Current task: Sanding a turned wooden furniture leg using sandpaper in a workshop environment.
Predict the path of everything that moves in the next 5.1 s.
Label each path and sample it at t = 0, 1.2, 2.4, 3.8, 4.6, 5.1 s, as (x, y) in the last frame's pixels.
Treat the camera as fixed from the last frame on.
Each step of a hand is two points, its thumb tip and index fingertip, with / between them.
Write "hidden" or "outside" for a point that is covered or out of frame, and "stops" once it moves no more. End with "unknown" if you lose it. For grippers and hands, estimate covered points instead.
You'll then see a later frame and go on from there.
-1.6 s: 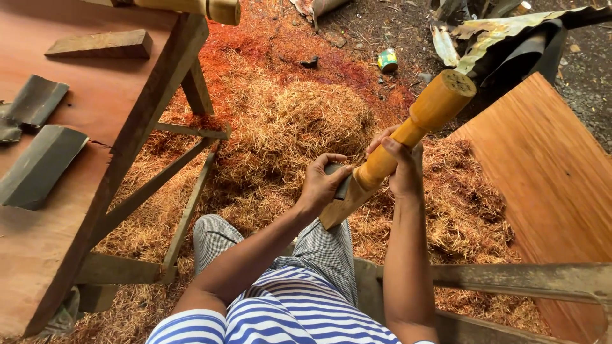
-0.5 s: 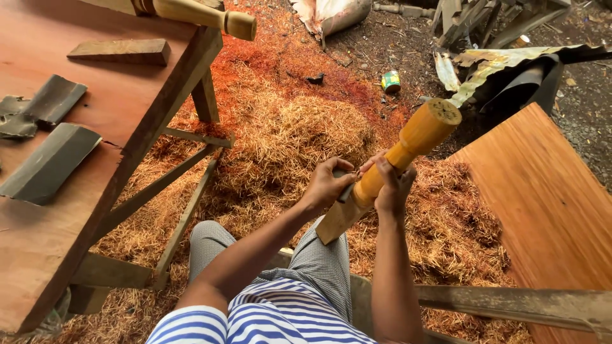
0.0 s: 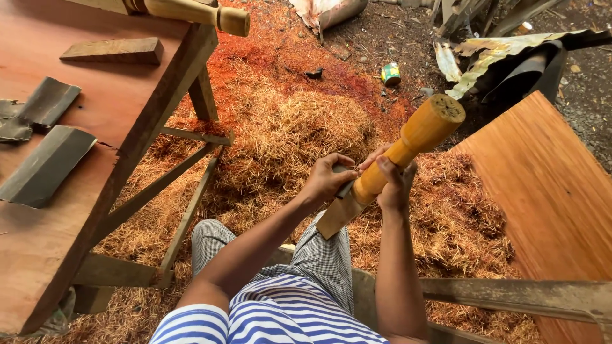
turned yellow wooden furniture leg: (388, 167) (387, 158) (391, 161) (401, 168) (391, 165) (395, 168)
small folded gray sandpaper: (343, 181) (342, 176) (337, 171) (333, 199) (336, 196) (344, 190)
left hand: (357, 173)/(353, 164) (348, 163)/(342, 155) (346, 163)/(339, 150) (343, 188)/(338, 170) (346, 184)/(342, 173) (355, 177)/(348, 168)
right hand: (380, 159)/(379, 151) (378, 142)/(376, 147) (382, 151)/(381, 149) (393, 158)/(391, 153) (380, 154)/(380, 152) (387, 157)/(389, 152)

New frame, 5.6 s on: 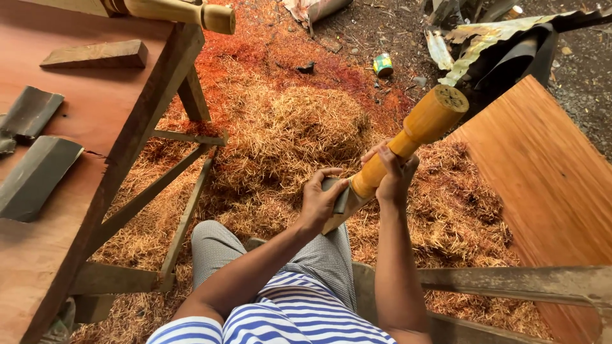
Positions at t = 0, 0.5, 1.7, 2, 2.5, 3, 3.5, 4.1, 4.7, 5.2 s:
turned yellow wooden furniture leg: (390, 159) (389, 157) (412, 192) (422, 204) (419, 206) (407, 204) (409, 198) (401, 196) (412, 166) (414, 155)
small folded gray sandpaper: (337, 194) (339, 183) (343, 204) (347, 208) (364, 190) (355, 190) (349, 199) (347, 191) (332, 211) (330, 196)
left hand: (346, 182)/(342, 172) (347, 169)/(342, 161) (355, 197)/(350, 185) (362, 200)/(359, 188) (378, 187)/(377, 175) (368, 185)/(366, 173) (364, 193)/(361, 180) (363, 186)/(359, 177) (343, 203)/(341, 192) (340, 184)/(337, 176)
right hand: (382, 147)/(381, 145) (380, 149)/(381, 144) (409, 194)/(401, 181) (419, 209)/(406, 196) (414, 213)/(401, 198) (400, 213)/(387, 198) (404, 205)/(391, 192) (395, 202)/(384, 189) (411, 153)/(410, 146) (415, 135)/(415, 139)

